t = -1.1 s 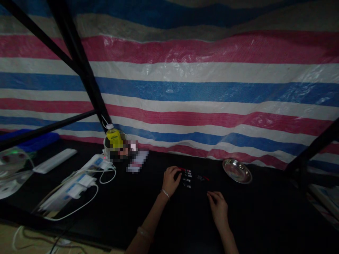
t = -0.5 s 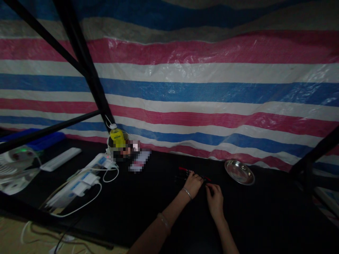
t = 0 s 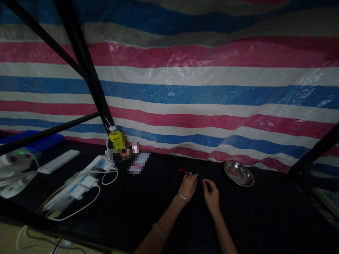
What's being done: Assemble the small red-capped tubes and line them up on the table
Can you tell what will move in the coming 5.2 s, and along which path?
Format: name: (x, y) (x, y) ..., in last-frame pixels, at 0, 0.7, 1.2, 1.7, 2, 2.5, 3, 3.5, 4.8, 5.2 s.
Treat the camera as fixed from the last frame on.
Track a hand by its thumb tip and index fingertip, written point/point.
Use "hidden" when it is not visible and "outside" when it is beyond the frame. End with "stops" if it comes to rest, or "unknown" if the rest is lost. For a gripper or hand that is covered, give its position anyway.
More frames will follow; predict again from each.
left hand: (195, 180)/(200, 176) (188, 176)/(189, 170) (189, 177)/(191, 173) (193, 181)/(195, 175) (177, 173)/(177, 169) (177, 177)/(178, 172) (181, 177)/(183, 173) (184, 178)/(186, 173) (187, 178)/(187, 175) (183, 176)/(186, 176)
right hand: (204, 182)/(203, 181) (193, 178)/(191, 177) (195, 177)/(195, 176) (194, 178)/(196, 175) (201, 178)/(202, 174) (196, 178)/(197, 175) (199, 177)/(203, 173) (199, 179)/(202, 175) (201, 177)/(202, 174) (199, 179)/(201, 174)

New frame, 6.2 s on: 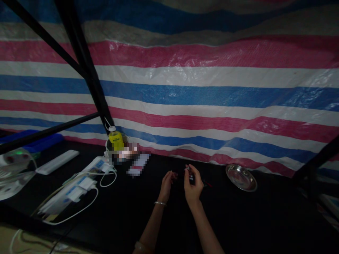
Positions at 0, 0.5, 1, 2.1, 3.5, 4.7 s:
black pen-like tube: (182, 171) (182, 172) (183, 175) (186, 178) stops
left hand: (172, 171)/(175, 176) (175, 171)/(178, 178) (177, 170)/(176, 178) (175, 170)/(176, 173) (200, 192)/(205, 192) (199, 185)/(199, 182)
right hand: (186, 172)/(188, 164) (188, 172)/(190, 169) (190, 176)/(191, 174) (205, 180)/(203, 177) (206, 189)/(206, 190) (204, 176)/(203, 174)

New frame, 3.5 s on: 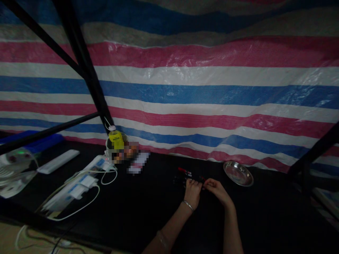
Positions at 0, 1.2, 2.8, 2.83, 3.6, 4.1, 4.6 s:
black pen-like tube: (185, 182) (185, 182) (185, 182) (185, 182) (185, 182) (186, 175) (185, 174)
left hand: (199, 188)/(203, 188) (197, 181)/(198, 179) (173, 172)/(175, 169) (173, 172)/(175, 169) (178, 174)/(180, 170) (182, 176)/(184, 171) (179, 177)/(182, 172)
right hand: (204, 185)/(204, 186) (202, 173)/(201, 170) (201, 173)/(202, 172) (200, 174)/(201, 172) (194, 175)/(196, 171) (191, 178)/(190, 173) (191, 178)/(192, 174)

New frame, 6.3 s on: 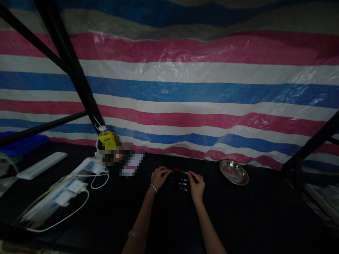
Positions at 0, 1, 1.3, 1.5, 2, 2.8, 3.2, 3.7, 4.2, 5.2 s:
black pen-like tube: (180, 173) (180, 182) stops
left hand: (169, 171)/(171, 171) (171, 172)/(171, 173) (170, 171)/(171, 173) (171, 171)/(171, 173) (172, 173)/(171, 173) (171, 172)/(171, 173) (171, 171)/(170, 172) (170, 170)/(170, 173) (169, 169)/(169, 172) (180, 177)/(181, 174)
right hand: (189, 174)/(190, 172) (188, 174)/(189, 171) (188, 174)/(188, 172) (187, 174)/(188, 173) (188, 176)/(187, 175) (199, 178)/(199, 176) (198, 178)/(198, 178) (201, 181)/(198, 175) (199, 182)/(198, 178) (190, 180)/(190, 178)

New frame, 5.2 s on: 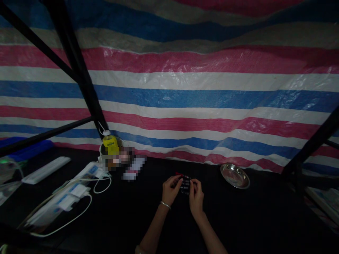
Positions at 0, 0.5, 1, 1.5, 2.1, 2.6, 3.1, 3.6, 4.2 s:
black pen-like tube: (184, 192) (186, 183) (185, 184) (183, 183) (183, 182) (184, 182) stops
left hand: (182, 181)/(182, 177) (191, 185)/(193, 187) (189, 186)/(189, 186) (185, 181)/(186, 183) (185, 181)/(185, 182) (185, 182)/(185, 183) (186, 184)/(185, 183) (191, 190)/(188, 188) (189, 188)/(190, 191)
right hand: (192, 183)/(191, 181) (192, 185)/(191, 183) (190, 187)/(190, 185) (187, 187)/(185, 185) (188, 187)/(187, 185) (190, 186)/(189, 184) (190, 185)/(189, 183) (191, 184)/(193, 182) (188, 187)/(184, 187)

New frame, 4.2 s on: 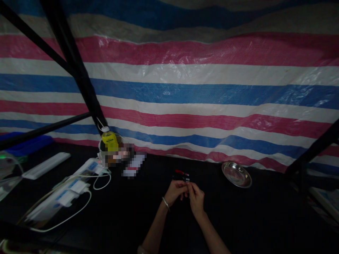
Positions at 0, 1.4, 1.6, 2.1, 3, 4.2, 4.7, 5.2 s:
black pen-like tube: (184, 183) (183, 190) stops
small red cap: hidden hidden hidden (196, 171) (188, 169) hidden hidden hidden
left hand: (190, 187)/(190, 189) (177, 175)/(178, 173) (177, 175)/(178, 172) (182, 177)/(183, 173) (176, 167)/(176, 168) (171, 170)/(172, 169) stops
right hand: (188, 185)/(185, 185) (194, 167)/(194, 177) (193, 168)/(194, 177) (195, 171)/(194, 171) (188, 172)/(191, 169) (131, 229)/(129, 223) (136, 212)/(135, 215) (163, 183)/(159, 182)

